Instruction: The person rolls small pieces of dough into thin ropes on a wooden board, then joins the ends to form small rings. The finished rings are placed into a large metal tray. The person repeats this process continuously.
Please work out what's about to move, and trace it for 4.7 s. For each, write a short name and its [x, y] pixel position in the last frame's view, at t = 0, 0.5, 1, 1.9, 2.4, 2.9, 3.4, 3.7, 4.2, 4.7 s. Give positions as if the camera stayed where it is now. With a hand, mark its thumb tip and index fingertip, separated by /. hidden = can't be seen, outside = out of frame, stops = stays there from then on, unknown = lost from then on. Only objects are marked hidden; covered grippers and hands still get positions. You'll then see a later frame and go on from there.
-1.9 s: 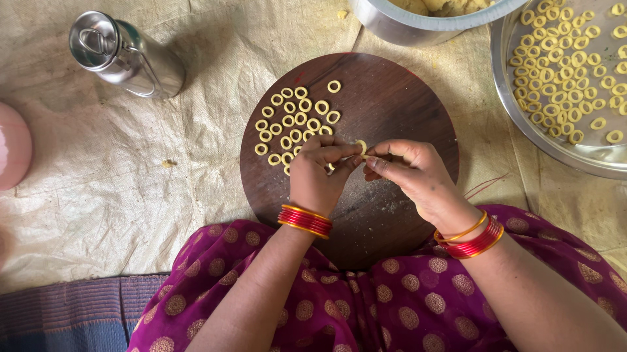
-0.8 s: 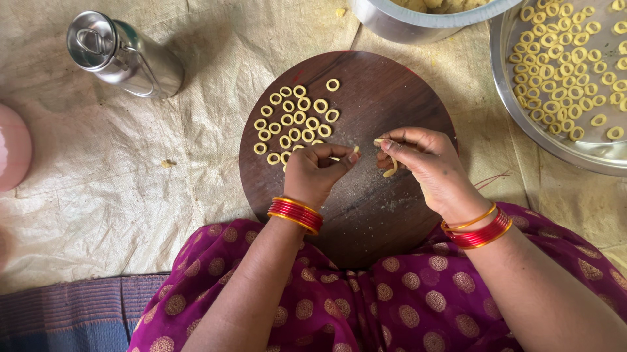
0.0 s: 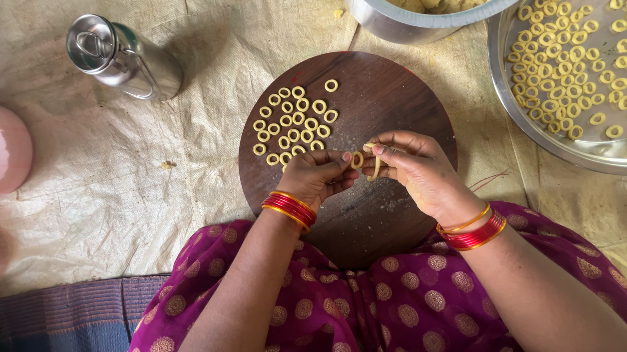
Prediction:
thin dough rope: [377, 164] [375, 166] [380, 167] [381, 167] [380, 168] [381, 176] [374, 182] [366, 174] [367, 149] [367, 145]
small dough ring: [357, 159] [352, 162] [332, 163] [332, 163] [332, 163] [332, 163] hidden hidden hidden hidden
left hand: [347, 155]/[351, 160] [350, 158]/[351, 153] [324, 173]/[319, 171] [311, 176]/[319, 166] [313, 176]/[320, 168] [321, 168]/[319, 165] [352, 163]/[360, 161] [352, 158]/[352, 160] [348, 152]/[348, 159] [346, 155]/[352, 163]
right hand: [381, 148]/[369, 146] [376, 152]/[365, 151] [381, 146]/[371, 144] [378, 147]/[368, 145] [377, 147]/[368, 146] [372, 162]/[363, 156] [368, 170]/[363, 174] [366, 171]/[358, 166] [376, 151]/[369, 142] [374, 148]/[368, 139]

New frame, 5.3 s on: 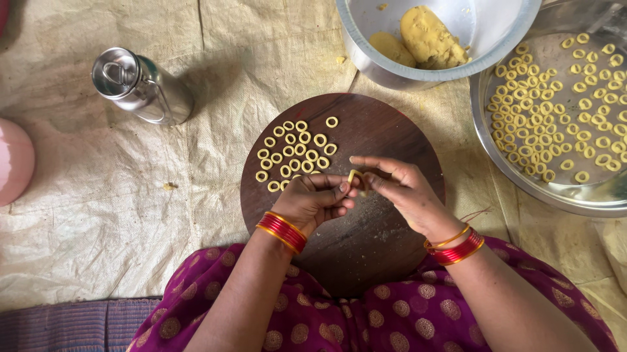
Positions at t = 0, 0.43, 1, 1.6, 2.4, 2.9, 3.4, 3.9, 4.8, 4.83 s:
thin dough rope: [361, 177] [358, 182] [359, 189] [364, 196] [386, 188] [388, 189] [388, 192] [373, 200] [361, 185] [361, 185]
small dough ring: hidden [346, 167] [348, 168] [353, 175] [349, 182] [349, 187] [307, 210] hidden hidden hidden
left hand: [345, 187]/[352, 183] [342, 180]/[347, 171] [348, 180]/[348, 169] [345, 180]/[347, 175] [351, 193]/[348, 187] [347, 194]/[348, 190] [302, 204]/[297, 207] [354, 201]/[357, 178] [346, 189]/[348, 190] [346, 188]/[349, 190]
right hand: [368, 180]/[356, 162] [362, 187]/[356, 180] [360, 188]/[352, 183] [364, 189]/[356, 185] [382, 171]/[376, 169] [383, 172]/[377, 168] [384, 174]/[377, 171] [375, 176]/[361, 187] [368, 193]/[362, 183] [368, 192]/[362, 182]

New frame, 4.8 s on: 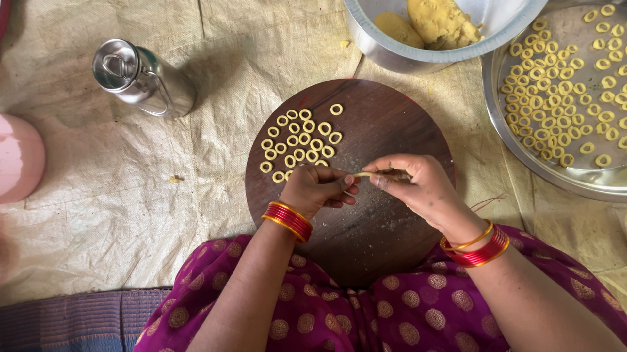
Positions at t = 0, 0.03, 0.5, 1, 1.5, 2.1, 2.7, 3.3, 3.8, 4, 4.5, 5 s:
thin dough rope: [366, 174] [366, 174] [365, 172] [367, 171] [369, 168] [364, 171] [369, 174] [378, 170] stops
small dough ring: hidden hidden hidden hidden hidden [357, 161] [366, 165] [354, 165] [358, 174] [360, 172] hidden hidden
left hand: [350, 178]/[353, 179] [351, 177]/[354, 180] [350, 170]/[355, 181] [358, 188]/[360, 184] [353, 181]/[358, 180] [355, 172]/[360, 164] [361, 175]/[363, 163] [352, 176]/[354, 165] [360, 183]/[358, 176] [363, 189]/[360, 176] [329, 180]/[324, 175] [278, 196]/[274, 192]
right hand: [373, 183]/[367, 172] [374, 181]/[368, 170] [375, 174]/[368, 164] [372, 173]/[366, 164] [374, 171]/[374, 158] [375, 178]/[370, 169] [378, 174]/[383, 156] [387, 167]/[390, 147] [388, 168]/[387, 151] [387, 169]/[386, 155] stops

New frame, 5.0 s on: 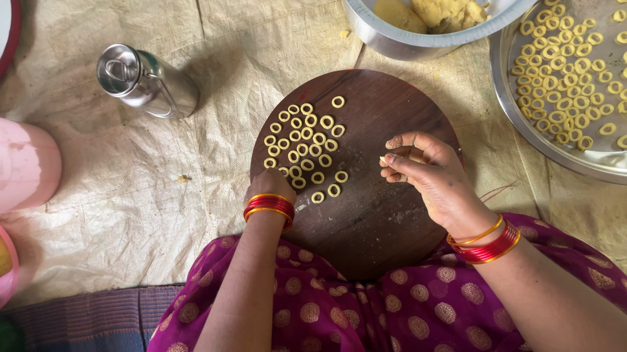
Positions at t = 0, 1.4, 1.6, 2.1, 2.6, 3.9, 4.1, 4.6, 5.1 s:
thin dough rope: [383, 159] [395, 171] [387, 171] [389, 173] [387, 181] [387, 181] [387, 181] [387, 181] [382, 183]
left hand: [283, 190]/[278, 186] [288, 186]/[286, 181] [290, 187]/[284, 182] [299, 177]/[284, 173] [300, 170]/[280, 172] [301, 151]/[278, 166] [304, 152]/[284, 164] [297, 150]/[279, 164] [327, 156]/[313, 169]
right hand: [392, 159]/[390, 148] [400, 170]/[385, 150] [396, 171]/[373, 147] [402, 183]/[407, 175] [397, 155]/[403, 133] [372, 208]/[380, 154] [356, 153]/[375, 98] [419, 175]/[416, 129] [396, 189]/[397, 179]

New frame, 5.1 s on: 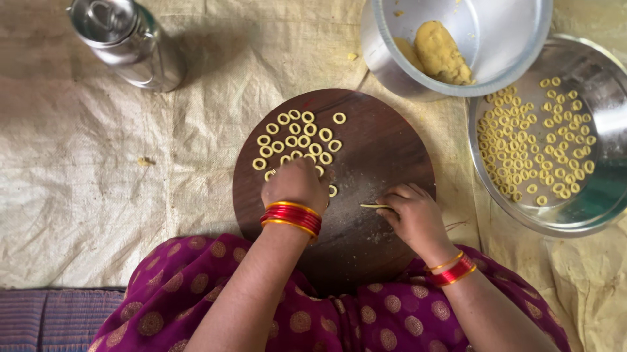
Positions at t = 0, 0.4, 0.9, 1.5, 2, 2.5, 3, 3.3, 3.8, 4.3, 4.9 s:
thin dough rope: [375, 205] [372, 212] [384, 206] [378, 199] [374, 190] [375, 188] [379, 192] [378, 192] [378, 197] [372, 202] [379, 200]
left hand: [330, 171]/[309, 181] [356, 179]/[356, 192] [365, 211]/[369, 220] [369, 211]/[368, 210] [363, 199]/[366, 195] [362, 198]/[364, 194] [362, 200]/[365, 197] [367, 207]/[369, 199] [368, 209]/[364, 203] [373, 213]/[365, 210] [368, 208]/[364, 207]
right hand: [380, 213]/[382, 203] [378, 220]/[378, 210] [389, 208]/[386, 199] [382, 205]/[377, 191] [377, 205]/[383, 189] [374, 211]/[380, 195] [379, 203]/[390, 192] [379, 205]/[388, 193] [396, 197]/[378, 186] [389, 202]/[372, 190] [386, 202]/[371, 195]

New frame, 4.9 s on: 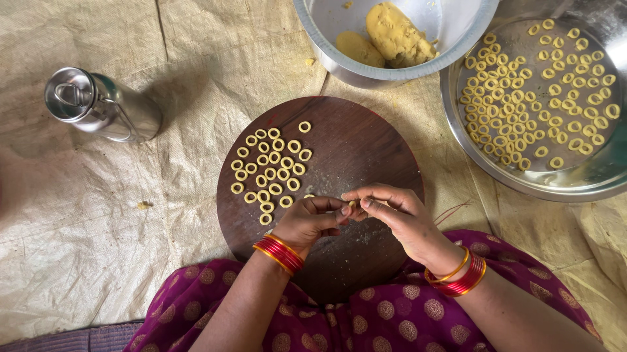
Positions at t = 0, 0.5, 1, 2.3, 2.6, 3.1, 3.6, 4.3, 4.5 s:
left hand: [348, 212]/[349, 210] [350, 217]/[352, 212] [350, 224]/[354, 211] [347, 212]/[345, 210] [346, 209]/[345, 210] [346, 213]/[344, 210] [339, 208]/[344, 203] [346, 212]/[346, 209] [337, 203]/[342, 205]
right hand: [365, 204]/[349, 198] [364, 205]/[350, 201] [362, 205]/[347, 201] [361, 207]/[352, 200] [358, 214]/[349, 202] [360, 210]/[354, 198] [360, 210]/[353, 198] [360, 209]/[353, 186] [359, 208]/[353, 186]

